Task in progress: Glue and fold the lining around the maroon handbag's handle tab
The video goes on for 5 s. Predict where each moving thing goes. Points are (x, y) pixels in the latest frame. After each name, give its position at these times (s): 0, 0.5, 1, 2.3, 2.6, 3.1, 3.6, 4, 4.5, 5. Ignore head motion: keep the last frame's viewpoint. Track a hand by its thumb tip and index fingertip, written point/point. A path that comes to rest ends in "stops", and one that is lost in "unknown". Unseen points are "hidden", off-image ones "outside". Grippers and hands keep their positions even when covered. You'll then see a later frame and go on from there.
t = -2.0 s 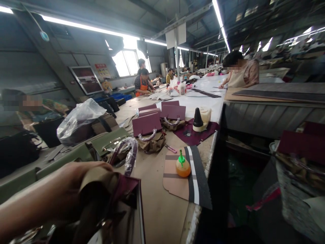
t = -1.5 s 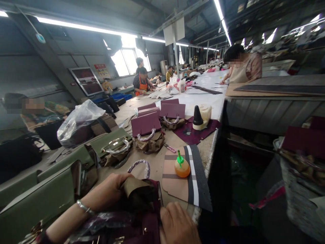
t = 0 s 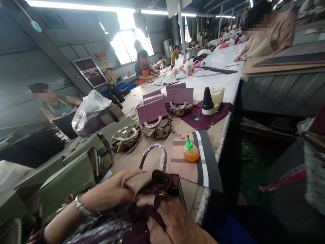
maroon handbag with olive lining: (142, 216) (142, 214) (141, 217) (152, 221) (155, 224) (147, 220) (144, 211) (141, 205) (148, 200) (149, 198)
left hand: (143, 200)/(149, 189) (138, 188)/(147, 178) unknown
right hand: (154, 218)/(136, 205) (174, 211)/(165, 195) (163, 186)/(163, 185) (147, 181)/(146, 181) (153, 186)/(150, 190) (162, 204)/(153, 196) (165, 186)/(162, 179) (174, 188)/(167, 171) (172, 197)/(164, 188) unknown

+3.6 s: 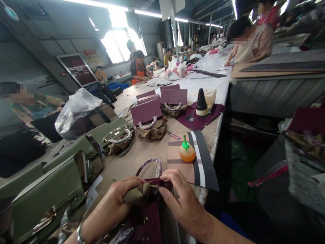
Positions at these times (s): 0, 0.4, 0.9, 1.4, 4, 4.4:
maroon handbag with olive lining: (141, 218) (136, 212) (144, 205) (146, 202) (154, 180) (149, 206)
amber glue bottle with green nozzle: (187, 152) (187, 152) (187, 152) (187, 152) hidden (229, 190)
left hand: (134, 199)/(148, 191) (141, 180)/(146, 178) (147, 175)/(149, 174) (154, 174)/(159, 176) (156, 175)/(154, 173) (153, 175)/(159, 172)
right hand: (164, 189)/(160, 182) (171, 191)/(164, 173) (170, 200)/(161, 191) unknown

